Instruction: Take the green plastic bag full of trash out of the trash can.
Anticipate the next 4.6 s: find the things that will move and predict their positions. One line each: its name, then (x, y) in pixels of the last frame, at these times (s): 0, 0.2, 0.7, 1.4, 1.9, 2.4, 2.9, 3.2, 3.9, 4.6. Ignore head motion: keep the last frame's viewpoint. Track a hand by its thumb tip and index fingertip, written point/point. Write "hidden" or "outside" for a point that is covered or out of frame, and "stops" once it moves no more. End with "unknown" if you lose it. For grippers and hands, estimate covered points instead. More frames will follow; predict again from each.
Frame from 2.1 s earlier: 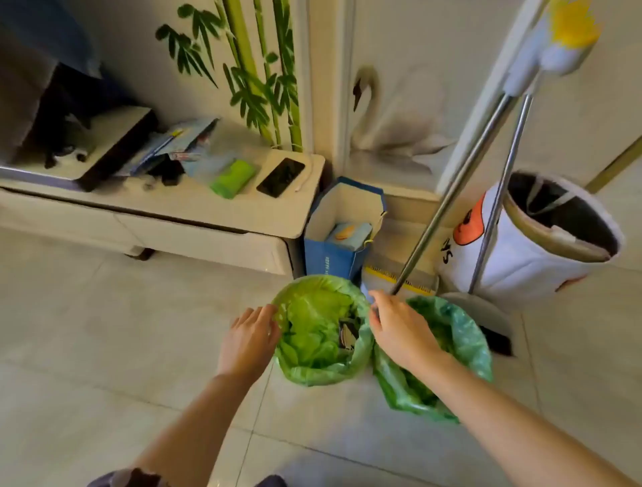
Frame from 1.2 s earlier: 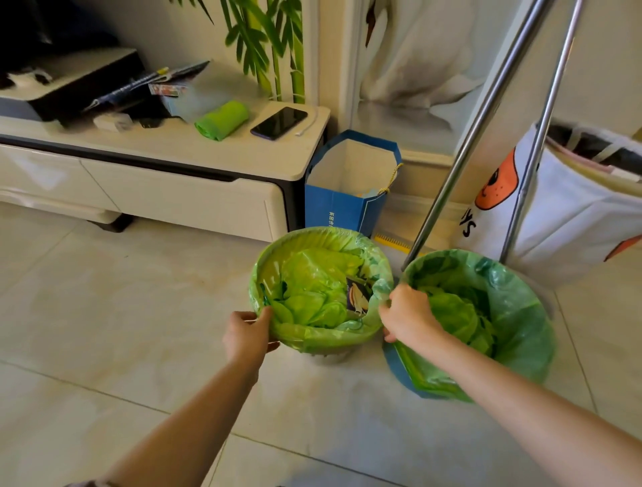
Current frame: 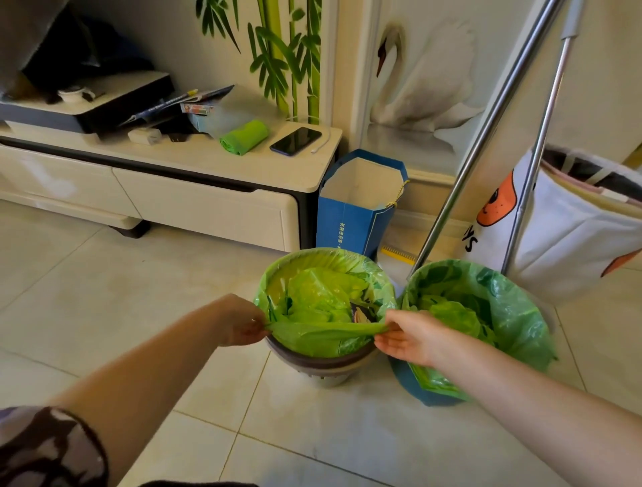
green plastic trash bag: (324, 303) (327, 302) (327, 302) (329, 306) (322, 307) (326, 306) (322, 304) (324, 308) (328, 300) (330, 231)
left hand: (263, 326)/(261, 322) (275, 319)/(269, 323) (254, 293)/(259, 301) (258, 304)/(254, 316) (272, 280)/(252, 281) (282, 272)/(285, 273) (273, 269)/(280, 264) (279, 297)/(269, 266) (264, 270)/(263, 275) (219, 120)/(225, 142)
right hand: (382, 327)/(383, 328) (383, 325)/(382, 324) (383, 308)/(388, 306) (394, 312)/(398, 302) (377, 271)/(390, 274) (368, 260)/(365, 262) (337, 258)/(331, 249) (364, 303)/(364, 285) (389, 260)/(389, 270) (456, 100)/(440, 119)

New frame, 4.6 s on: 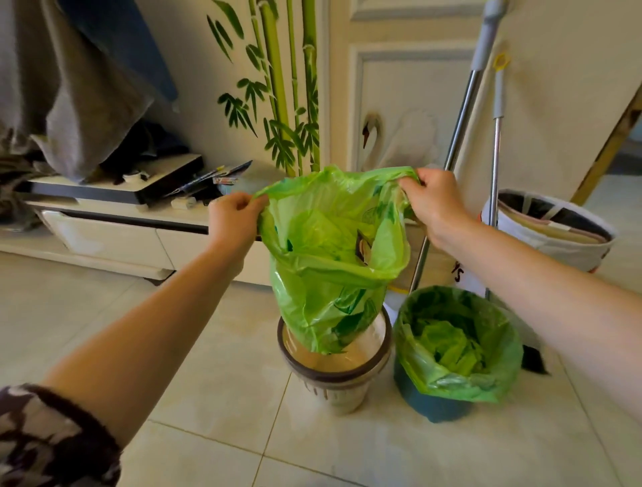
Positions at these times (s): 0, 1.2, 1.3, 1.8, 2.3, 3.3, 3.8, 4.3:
green plastic trash bag: (333, 256) (341, 447) (338, 438) (325, 405) (324, 416) (329, 419) (324, 419) (325, 411)
left hand: (264, 196)/(268, 208) (289, 352)/(282, 368) (281, 358)/(277, 371) (259, 356)/(258, 365) (238, 390)/(241, 383) (266, 363)/(267, 371) (259, 350)/(260, 361) (255, 361)/(254, 357)
right hand: (401, 177)/(392, 188) (392, 357)/(414, 367) (391, 359)/(405, 371) (392, 340)/(393, 352) (409, 373)/(410, 382) (411, 379)/(409, 356) (403, 353)/(400, 337) (416, 341)/(408, 333)

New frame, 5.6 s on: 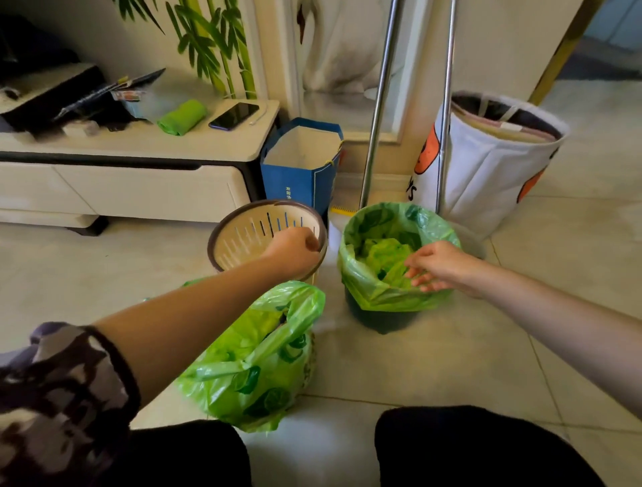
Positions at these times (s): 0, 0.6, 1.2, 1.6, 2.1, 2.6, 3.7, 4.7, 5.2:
green plastic trash bag: (393, 256) (401, 255) (402, 245) (405, 238) (393, 241) (391, 252) (395, 237) (470, 190) (443, 340)
left hand: (312, 250)/(317, 248) (346, 274)/(346, 279) (350, 264)/(348, 256) (372, 226)/(377, 229) (366, 226)/(347, 237) (350, 238)/(338, 236) (350, 207)/(340, 213) outside (386, 188)/(383, 201)
right hand: (407, 264)/(406, 268) (443, 266)/(448, 278) (461, 255)/(461, 255) (449, 244)/(435, 236) (444, 235)/(452, 239) (407, 227)/(422, 231) (450, 205)/(441, 204) outside (548, 204)/(538, 229)

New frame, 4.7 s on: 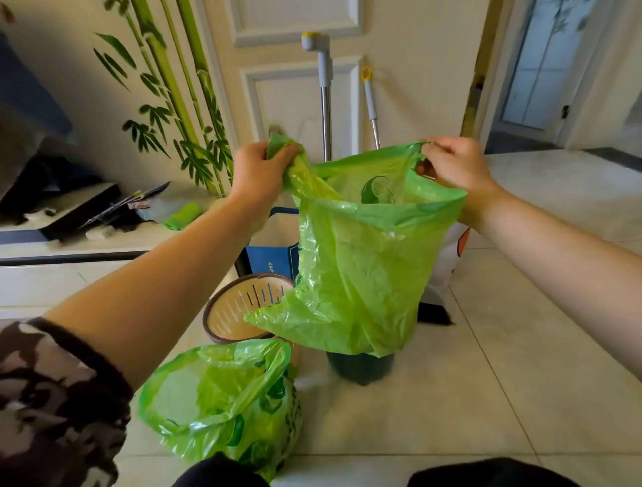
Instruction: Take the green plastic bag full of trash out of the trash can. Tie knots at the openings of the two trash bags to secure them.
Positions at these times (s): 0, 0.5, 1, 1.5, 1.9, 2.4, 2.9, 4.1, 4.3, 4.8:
green plastic trash bag: (359, 256) (367, 355) (351, 374) (352, 372) (354, 372) (353, 379) (349, 375) (322, 374) (326, 378) (346, 389)
left hand: (297, 144)/(298, 155) (318, 259)/(318, 267) (284, 328)/(282, 332) (273, 340)/(272, 338) (326, 318)/(314, 296) (340, 321)/(338, 302) (342, 309)/(340, 315) (334, 286)/(337, 295) (334, 286)/(336, 294) (293, 317)/(290, 312)
right hand: (427, 150)/(410, 148) (415, 259)/(409, 274) (428, 324)/(424, 332) (440, 325)/(438, 327) (423, 323)/(424, 324) (406, 329)/(408, 315) (368, 386)/(358, 371) (368, 313)/(368, 313) (363, 308)/(361, 309) (424, 320)/(409, 321)

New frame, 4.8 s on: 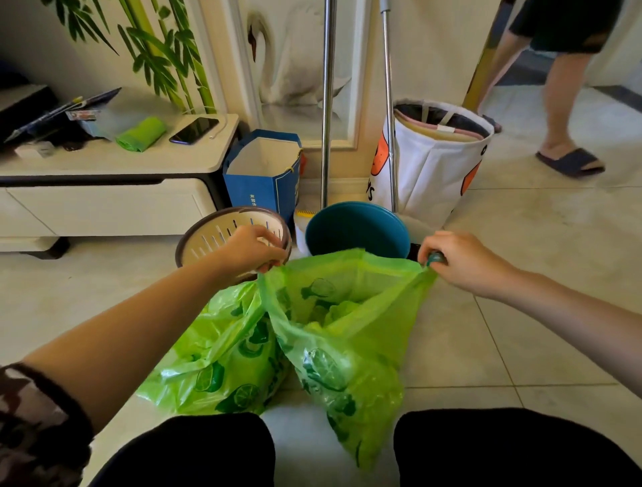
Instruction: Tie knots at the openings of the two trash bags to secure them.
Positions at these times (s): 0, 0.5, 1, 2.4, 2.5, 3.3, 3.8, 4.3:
green plastic trash bag: (346, 336) (353, 336) (341, 334) (331, 365) (336, 367) (325, 383) (331, 373) (328, 376)
left hand: (284, 257)/(280, 251) (248, 275)/(242, 284) (276, 223)/(274, 237) (383, 301)/(374, 261) (392, 294)/(385, 269) (357, 320)/(353, 331) (372, 279)/(373, 308) (368, 301)/(365, 309)
right hand: (439, 262)/(421, 264) (456, 253)/(454, 259) (426, 238)/(427, 233) (364, 248)/(357, 244) (363, 245)/(356, 242) (364, 230)/(352, 230) (356, 226)/(343, 225) (381, 221)/(371, 217)

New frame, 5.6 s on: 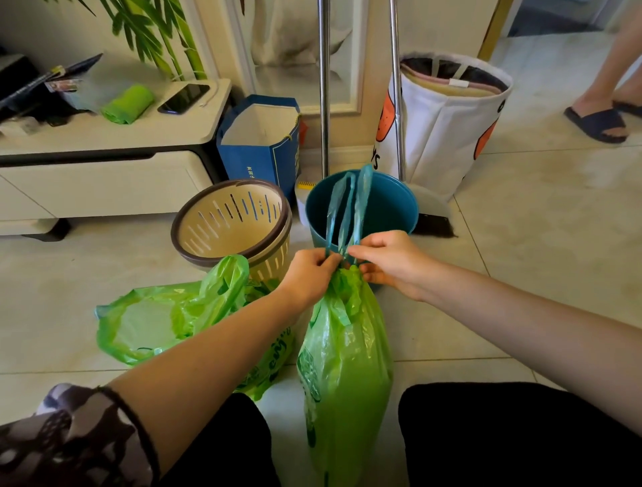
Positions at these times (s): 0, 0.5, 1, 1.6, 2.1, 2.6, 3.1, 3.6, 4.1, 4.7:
green plastic trash bag: (345, 367) (338, 356) (337, 365) (340, 369) (337, 362) (343, 358) (354, 357) (353, 369) (353, 372) (346, 369)
left hand: (337, 252)/(347, 262) (338, 240)/(349, 252) (340, 250)/(342, 266) (369, 265)/(355, 274) (338, 228)/(353, 258) (323, 224)/(340, 234) (338, 238)/(344, 249) (338, 263)/(335, 277) (331, 266)/(333, 271) (320, 275)/(327, 266)
right hand: (348, 251)/(347, 254) (374, 245)/(374, 242) (353, 241)/(357, 240) (349, 229)/(340, 226) (363, 233)/(358, 240) (356, 233)/(348, 239) (368, 254)/(355, 233) (339, 277)/(332, 270) (337, 277)/(338, 279) (338, 280)/(332, 283)

